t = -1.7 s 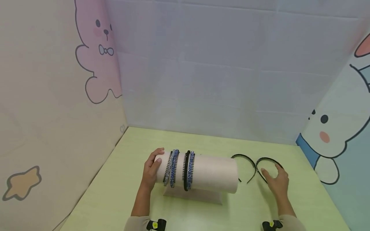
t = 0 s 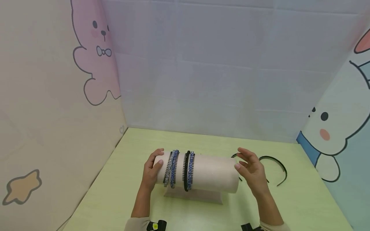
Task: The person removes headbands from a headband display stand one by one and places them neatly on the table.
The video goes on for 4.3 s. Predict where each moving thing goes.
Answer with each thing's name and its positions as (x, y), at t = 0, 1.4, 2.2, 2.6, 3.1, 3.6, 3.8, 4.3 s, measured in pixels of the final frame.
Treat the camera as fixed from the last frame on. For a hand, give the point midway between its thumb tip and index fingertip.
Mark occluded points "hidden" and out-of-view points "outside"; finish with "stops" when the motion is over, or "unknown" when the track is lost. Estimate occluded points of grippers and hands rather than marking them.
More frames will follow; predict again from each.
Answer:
right hand: (238, 158) (200, 149) (187, 152) (184, 156) (185, 163) (186, 165) (187, 165) (190, 166)

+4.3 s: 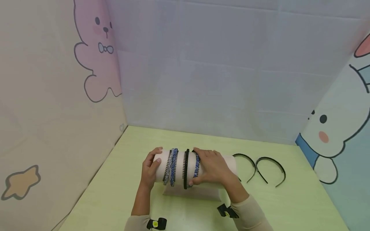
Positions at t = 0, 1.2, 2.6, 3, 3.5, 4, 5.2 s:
blue beaded headband: (197, 167) (205, 167) (219, 169) (221, 169) (226, 169) (227, 169) (232, 169)
right hand: (191, 165) (198, 165) (212, 165) (215, 165) (220, 163) (222, 163) (228, 163)

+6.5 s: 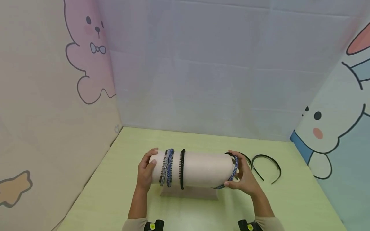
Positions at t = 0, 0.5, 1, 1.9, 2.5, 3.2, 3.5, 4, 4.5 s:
blue beaded headband: (235, 170) (241, 174) (243, 180) (258, 192) (280, 195) (297, 187) (298, 180) stops
right hand: (228, 167) (232, 170) (239, 173) (269, 182) (289, 187) (304, 181) (302, 173) (296, 169) (295, 176)

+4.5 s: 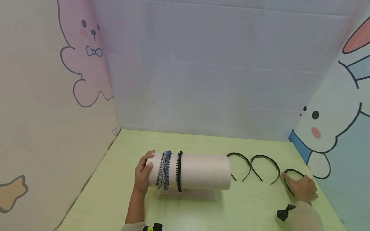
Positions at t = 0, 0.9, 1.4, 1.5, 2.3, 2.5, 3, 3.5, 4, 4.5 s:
blue beaded headband: (295, 179) (294, 178) (295, 175) stops
right hand: (294, 176) (293, 179) (293, 176) (294, 176) (298, 173) (299, 175) (294, 174) (282, 171) (271, 168) (252, 168)

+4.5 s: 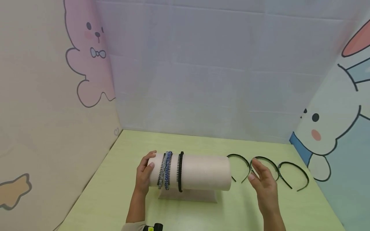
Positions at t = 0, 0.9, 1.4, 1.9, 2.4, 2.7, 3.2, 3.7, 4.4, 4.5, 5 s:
black toothed headband: (180, 171) (180, 171) (180, 171) (180, 171) (180, 171) (180, 171) (180, 169) (181, 170) (186, 170) (188, 170) (190, 170)
right hand: (251, 168) (222, 163) (211, 157) (199, 152) (184, 152) (180, 154) (176, 161) (176, 165) (182, 165) (183, 166) (184, 167)

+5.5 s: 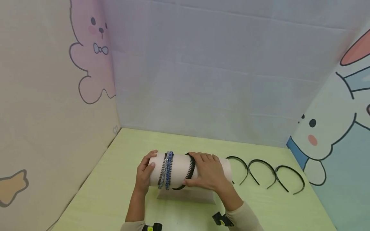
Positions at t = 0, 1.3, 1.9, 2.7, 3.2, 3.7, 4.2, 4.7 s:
black toothed headband: (191, 171) (208, 170) (209, 170) (213, 170) (214, 170) (220, 170) (227, 171) (230, 172)
right hand: (186, 167) (203, 167) (204, 166) (207, 165) (208, 167) (213, 167) (220, 167) (224, 167)

